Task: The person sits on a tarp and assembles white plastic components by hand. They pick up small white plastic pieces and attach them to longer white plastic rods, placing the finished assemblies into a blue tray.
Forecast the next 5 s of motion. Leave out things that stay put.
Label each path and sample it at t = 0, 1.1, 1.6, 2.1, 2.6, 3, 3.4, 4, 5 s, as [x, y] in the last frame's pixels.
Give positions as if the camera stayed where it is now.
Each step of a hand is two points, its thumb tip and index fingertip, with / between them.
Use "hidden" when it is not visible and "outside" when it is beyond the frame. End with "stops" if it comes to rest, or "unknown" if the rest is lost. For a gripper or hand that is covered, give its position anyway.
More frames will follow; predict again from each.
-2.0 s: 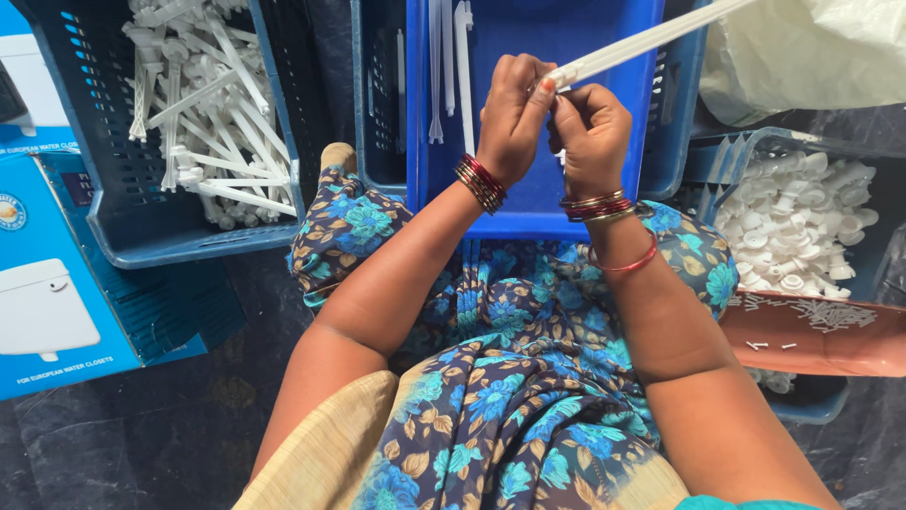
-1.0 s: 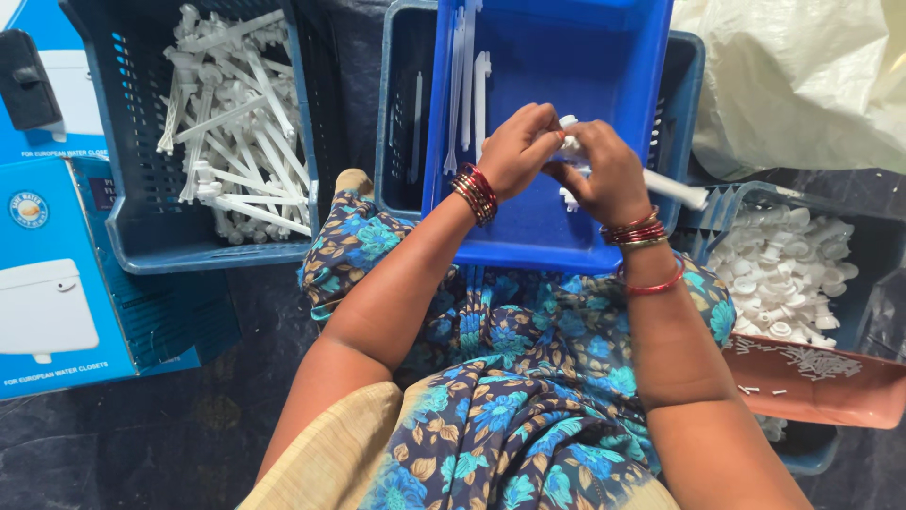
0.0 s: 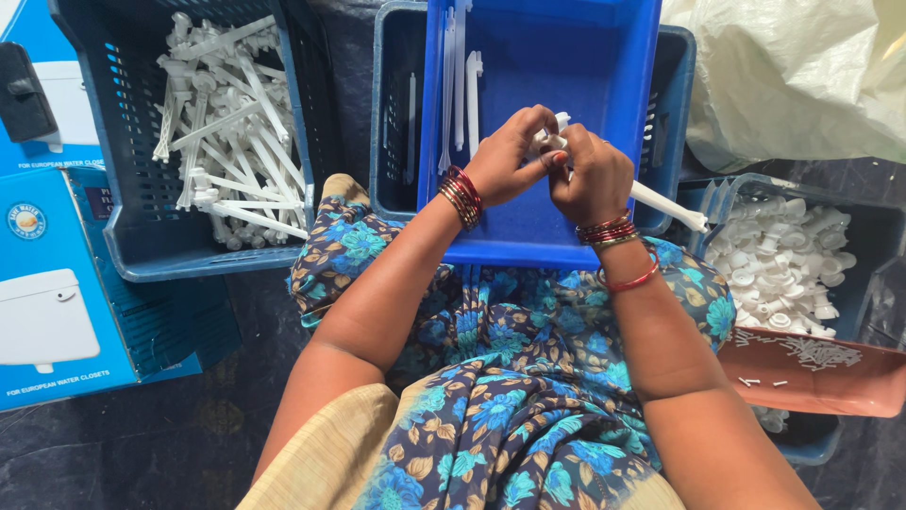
white plastic rod: [473, 111] [473, 111] [543, 88] [554, 116] [589, 53] [632, 50] [620, 56] [599, 72] [593, 138]
small white plastic valve piece: [563, 191] [563, 191] [553, 173] [544, 154] [534, 135] [537, 121] [526, 132] [505, 135] [537, 120]
left hand: [565, 157]/[551, 130] [443, 67]/[403, 62] [451, 82]/[432, 60] [485, 96]/[466, 74] [493, 109]/[509, 99] [503, 96]/[507, 103] [478, 86]/[490, 103] [482, 100]/[477, 106] [554, 123]/[551, 108]
right hand: [551, 151]/[563, 142] [490, 204]/[483, 164] [543, 161]/[557, 134] [524, 163]/[535, 155] [533, 118]/[529, 122] [553, 121]/[566, 114] [546, 118]/[560, 102] [550, 117]/[554, 106] [581, 131]/[606, 92]

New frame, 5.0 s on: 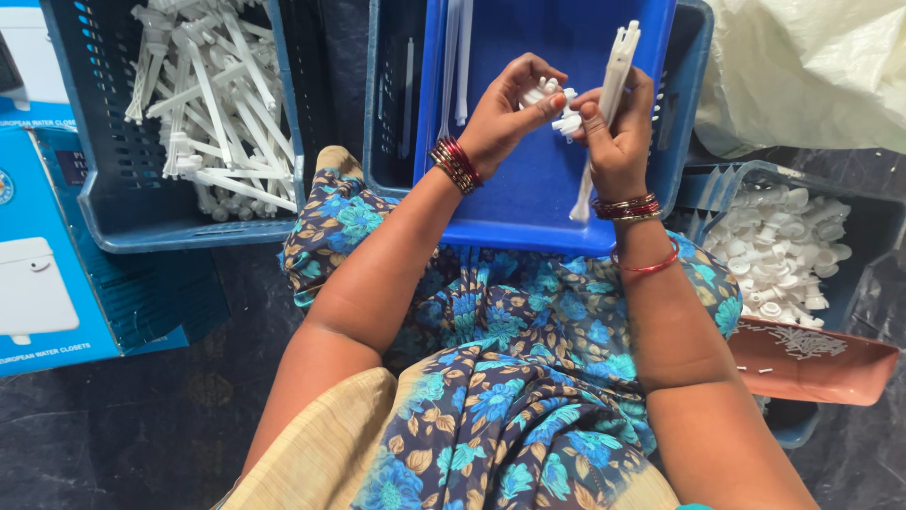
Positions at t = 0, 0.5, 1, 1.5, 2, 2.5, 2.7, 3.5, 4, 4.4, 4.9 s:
white plastic rod: [606, 119] [595, 98] [618, 135] [637, 141] [640, 146] [639, 134] [643, 131] [610, 98] [594, 22] [583, 7] outside
small white plastic valve piece: [545, 96] [544, 92] [560, 98] [560, 109] [562, 116] [562, 109] [560, 108] [511, 85] [480, 71] [469, 74] [478, 70]
left hand: [561, 99]/[558, 82] [570, 103]/[566, 77] [570, 109]/[569, 83] [569, 122]/[564, 95] [571, 129]/[560, 102] [574, 118]/[567, 85] [570, 125]/[568, 88] [516, 79]/[516, 80] [478, 38]/[480, 43] [466, 31]/[469, 41] [472, 32]/[475, 37]
right hand: [589, 109]/[617, 67] [586, 104]/[595, 75] [570, 110]/[578, 87] [584, 128]/[580, 101] [586, 132]/[580, 108] [588, 120]/[583, 95] [585, 121]/[581, 98] [601, 102]/[646, 56] [747, 291]/[747, 295] [665, 288]/[701, 287] [674, 287]/[687, 291]

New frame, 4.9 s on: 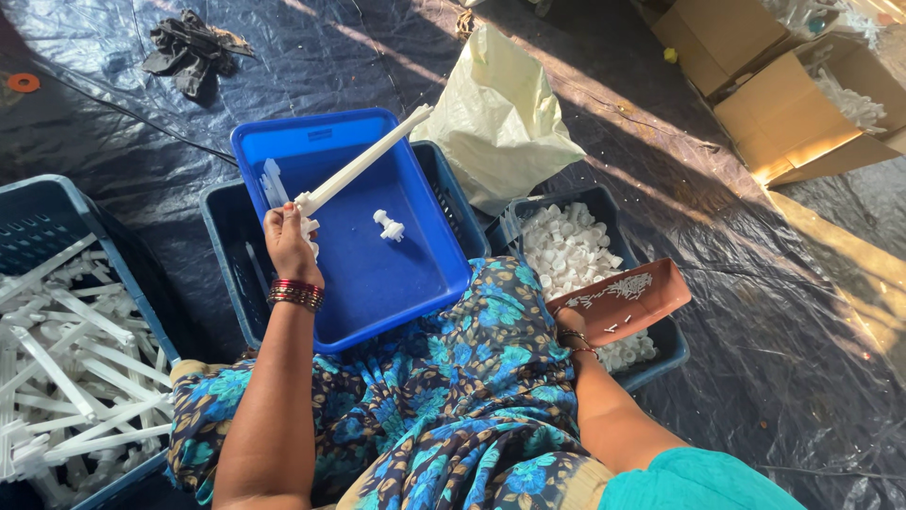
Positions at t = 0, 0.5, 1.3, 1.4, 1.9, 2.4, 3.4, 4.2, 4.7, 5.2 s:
white plastic rod: [364, 159] [376, 167] [396, 181] [399, 184] [427, 174] [441, 179] hidden [398, 203] [402, 203] [412, 207]
small white plastic valve piece: [309, 231] [319, 235] [339, 240] [343, 242] [368, 238] [378, 233] hidden [342, 245] [346, 245] [351, 246]
left hand: [291, 206]/[295, 209] [303, 208]/[309, 213] [325, 218]/[330, 225] [329, 221]/[334, 228] [350, 225]/[358, 229] [368, 222]/[377, 228] [398, 189]/[386, 184] [334, 235]/[338, 237] [355, 231]/[352, 237] [355, 235]/[355, 239]
right hand: [543, 311]/[553, 309] [542, 216]/[543, 217] [367, 235]/[366, 230] [368, 235]/[367, 229] [381, 230]/[384, 227] [379, 227]/[380, 222] [401, 223]/[392, 224] [355, 241]/[353, 243] [362, 244]/[363, 241] [366, 241]/[360, 243]

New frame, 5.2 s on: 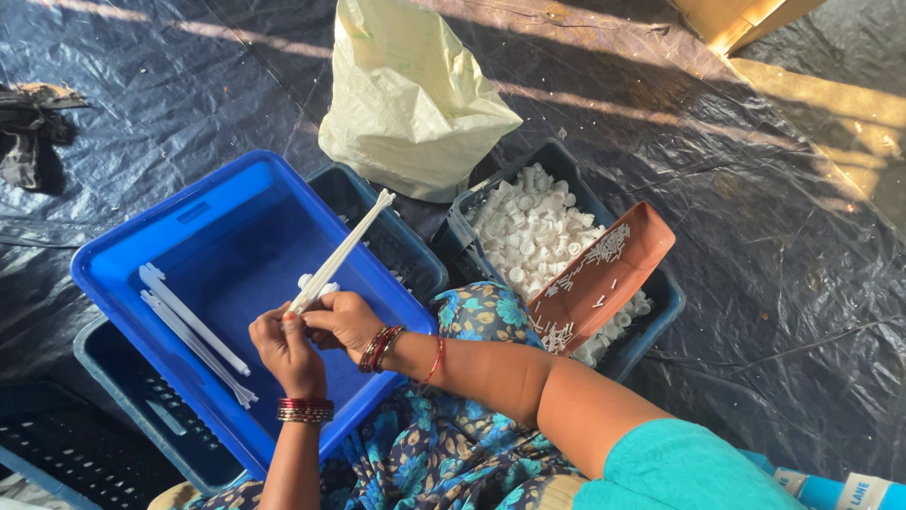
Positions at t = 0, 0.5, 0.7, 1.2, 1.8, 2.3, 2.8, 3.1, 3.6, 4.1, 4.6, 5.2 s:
white plastic rod: [341, 252] [367, 274] [375, 282] [377, 293] [361, 314] [355, 316] [348, 309] [354, 307] [382, 287] [371, 293] [361, 285] [375, 282]
small white plastic valve piece: [287, 326] [292, 324] [291, 327] [291, 328] [257, 360] [257, 360] [245, 363] [257, 357] [299, 324] [303, 318] [300, 311] [307, 313]
left hand: [287, 314]/[289, 313] [277, 312]/[288, 312] [278, 315]/[289, 314] [278, 319]/[283, 314] [240, 344]/[241, 342] [242, 341]/[245, 345] [230, 344]/[231, 347] [241, 346]/[244, 340] [331, 324]/[294, 310] [331, 310]/[297, 306] [313, 325]/[288, 299] [324, 327]/[292, 306]
right hand: [302, 315]/[298, 317] [295, 342]/[291, 299] [296, 344]/[298, 305] [294, 349]/[303, 311] [267, 375]/[271, 329] [264, 371]/[271, 329] [262, 372]/[263, 320] [267, 367]/[270, 323] [309, 334]/[305, 304] [305, 316]/[309, 300] [305, 319]/[303, 299] [313, 320]/[311, 300]

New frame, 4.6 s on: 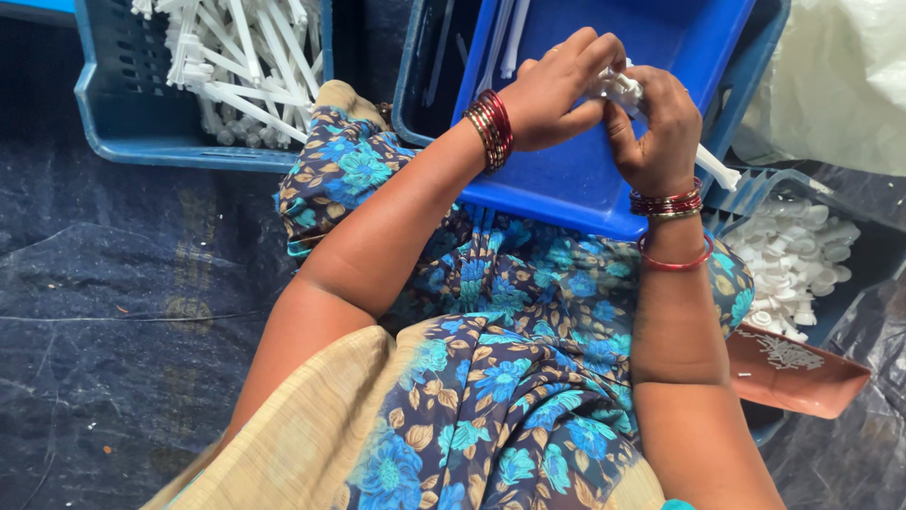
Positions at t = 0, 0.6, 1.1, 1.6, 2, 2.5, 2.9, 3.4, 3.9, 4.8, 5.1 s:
white plastic rod: [677, 135] [692, 148] [703, 25] hidden hidden hidden hidden hidden hidden hidden hidden
white plastic rod: [515, 37] [515, 37] hidden hidden hidden hidden [628, 37] [741, 70] [676, 95] [671, 60] [642, 68]
small white plastic valve piece: [621, 78] [621, 78] [621, 78] [621, 78] [617, 93] outside outside [594, 26] [597, 66] [595, 47] [597, 49]
left hand: [597, 110]/[615, 64] [600, 122]/[617, 75] [608, 41]/outside [515, 10]/[500, 30] [510, 20]/[500, 31] outside outside [611, 24]/outside [608, 49]/[603, 31] [612, 66]/[613, 34] [618, 64]/[619, 36]
right hand: [606, 99]/[627, 81] [610, 108]/[630, 91] [654, 79]/[697, 40] [645, 91]/[670, 55] [589, 115]/[607, 85] outside [615, 82]/[603, 65] [706, 66]/[723, 35] [643, 87]/[664, 58] [673, 74]/[667, 44] [630, 85]/[651, 51]

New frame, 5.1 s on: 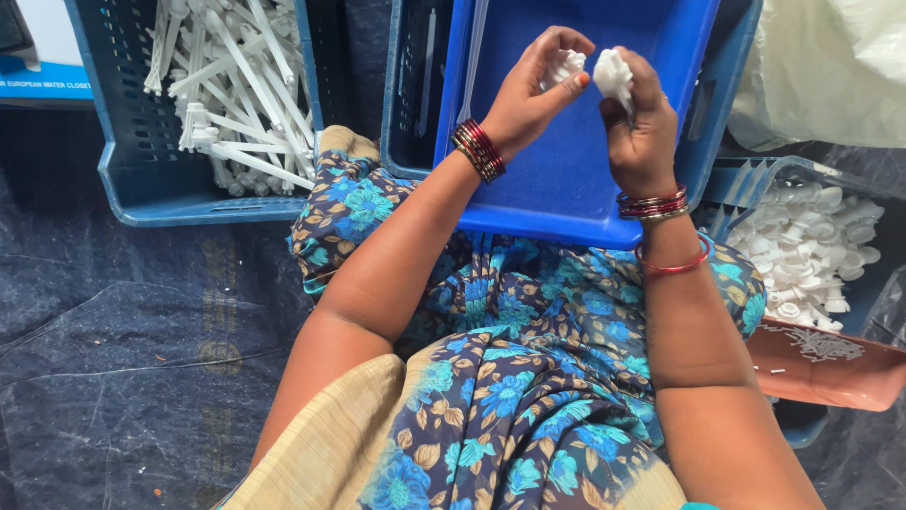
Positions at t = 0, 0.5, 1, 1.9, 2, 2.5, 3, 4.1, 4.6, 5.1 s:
white plastic rod: [616, 79] [652, 127] [648, 126] [648, 127] [649, 130] [656, 112] [651, 116] [653, 118] [662, 116] [537, 5]
small white plastic valve piece: [565, 69] [581, 84] [580, 83] [577, 92] [575, 93] [578, 93] [577, 90] [570, 92] [570, 89] [471, 69]
left hand: [590, 80]/[588, 52] [598, 96]/[598, 63] [600, 99]/[605, 54] [583, 102]/[585, 78] [580, 104]/[583, 80] [582, 107]/[585, 84] [585, 99]/[583, 75] [585, 101]/[581, 78] [565, 102]/[570, 82] [463, 22]/[469, 17]
right hand: [606, 97]/[620, 63] [602, 101]/[607, 79] [600, 97]/[610, 76] [590, 105]/[596, 90] [588, 107]/[593, 90] [590, 107]/[591, 87] [586, 105]/[588, 84] [583, 103]/[588, 86] [579, 111]/[575, 84] [759, 273]/[774, 280]

